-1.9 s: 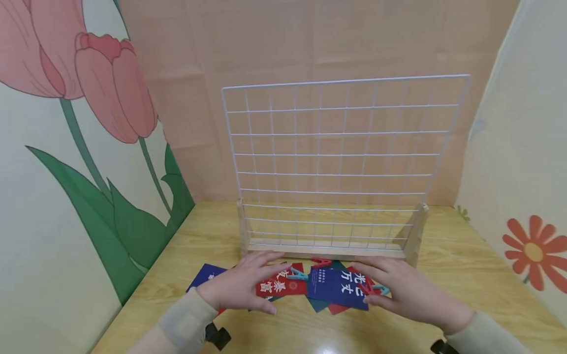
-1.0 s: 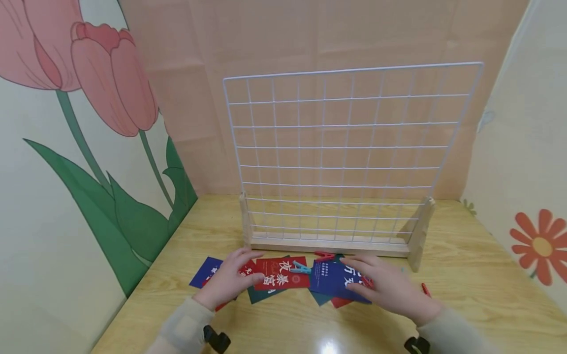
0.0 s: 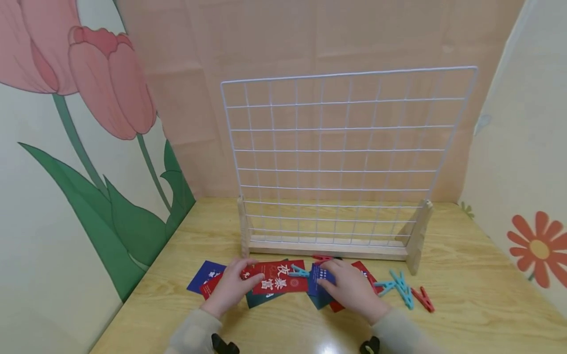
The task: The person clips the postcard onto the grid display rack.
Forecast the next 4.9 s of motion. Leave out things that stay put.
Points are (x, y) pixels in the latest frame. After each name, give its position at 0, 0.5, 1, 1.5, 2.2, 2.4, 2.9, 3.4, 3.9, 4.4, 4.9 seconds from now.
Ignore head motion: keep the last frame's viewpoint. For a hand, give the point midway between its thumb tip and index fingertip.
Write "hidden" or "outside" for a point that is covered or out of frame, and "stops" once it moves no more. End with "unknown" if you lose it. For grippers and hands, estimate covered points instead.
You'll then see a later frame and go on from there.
light blue clothespin: (299, 272) (299, 272) (299, 272) (297, 270) (299, 268) (303, 269) (320, 273) (326, 277) stops
left hand: (272, 267) (282, 266) (291, 266) (298, 265) (297, 266) (295, 267) (292, 272) (303, 271) (305, 271) (304, 266) (292, 248)
right hand: (329, 276) (317, 272) (308, 271) (302, 272) (305, 273) (308, 273) (327, 279) (332, 283) stops

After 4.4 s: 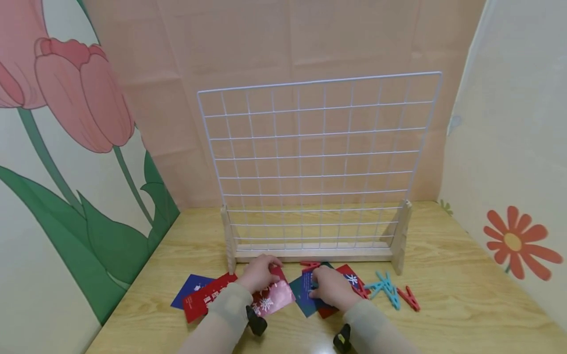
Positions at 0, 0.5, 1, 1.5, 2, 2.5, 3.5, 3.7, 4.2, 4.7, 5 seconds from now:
red postcard with 一夜暴富 lettering: (268, 294) (261, 289) (267, 283) (271, 281) (266, 279) (265, 278) (264, 275) (264, 271) (261, 266) (259, 259) (258, 253)
light blue clothespin: (314, 282) (313, 282) (313, 282) (313, 282) (311, 282) (308, 280) (305, 279) (304, 275) (303, 269) (301, 261) (300, 255)
left hand: (292, 273) (279, 256) (275, 250) (271, 253) (265, 253) (263, 252) (261, 251) (260, 249) (257, 243) (255, 236) (253, 231)
right hand: (321, 289) (320, 289) (321, 290) (321, 290) (319, 288) (317, 282) (311, 270) (310, 266) (310, 260) (308, 252) (307, 248)

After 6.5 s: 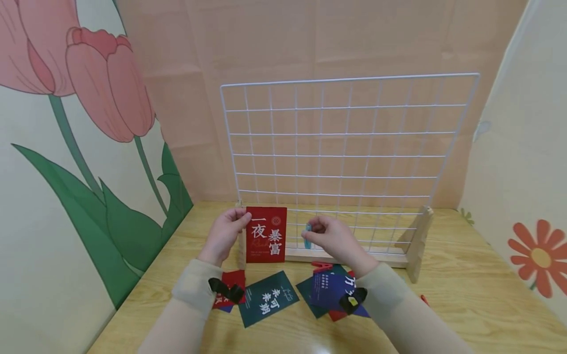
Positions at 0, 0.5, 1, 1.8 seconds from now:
red postcard with 一夜暴富 lettering: (266, 235) (263, 226) (261, 216) (257, 195)
light blue clothespin: (307, 237) (305, 228) (302, 217) (298, 196)
left hand: (260, 214) (257, 206) (255, 195) (250, 175)
right hand: (315, 232) (313, 223) (310, 212) (305, 191)

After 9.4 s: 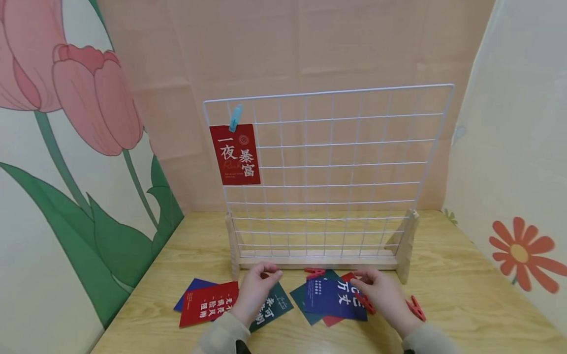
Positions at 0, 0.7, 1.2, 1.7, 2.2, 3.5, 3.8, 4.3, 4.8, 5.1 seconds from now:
dark green postcard with 未来可期 lettering: (268, 308) (268, 308) (268, 308) (269, 305) (269, 305) (268, 312) (269, 314) (267, 317) (266, 322) (265, 324)
left hand: (291, 269) (289, 283) (286, 286) (287, 288) (288, 290) (287, 296) (288, 296) (289, 296) (283, 296) (281, 298)
right hand: (363, 277) (367, 290) (367, 293) (364, 296) (366, 299) (367, 304) (367, 302) stops

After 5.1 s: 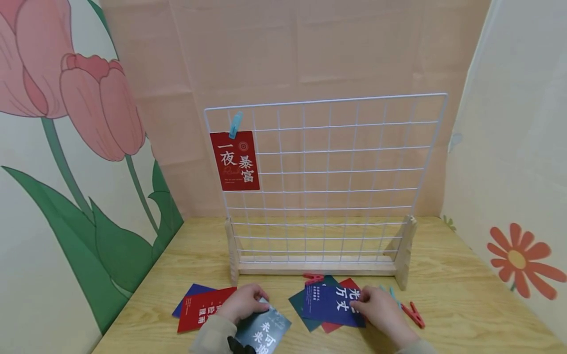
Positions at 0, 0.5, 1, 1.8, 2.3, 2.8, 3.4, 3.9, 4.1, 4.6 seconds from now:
dark green postcard with 未来可期 lettering: (263, 329) (262, 330) (264, 327) (271, 325) (274, 325) (275, 321) (276, 313) (276, 304) (275, 298) (274, 285)
red clothespin: hidden (363, 305) (362, 308) (360, 309) (358, 307) (357, 303) (355, 296) (354, 291) (352, 285) (348, 274)
left hand: (279, 304) (275, 300) (273, 297) (274, 295) (276, 294) (275, 288) (273, 280) (272, 272) (272, 267) (271, 255)
right hand: (365, 304) (364, 294) (364, 292) (363, 296) (362, 294) (360, 292) (359, 284) (356, 279) (355, 276) (352, 266)

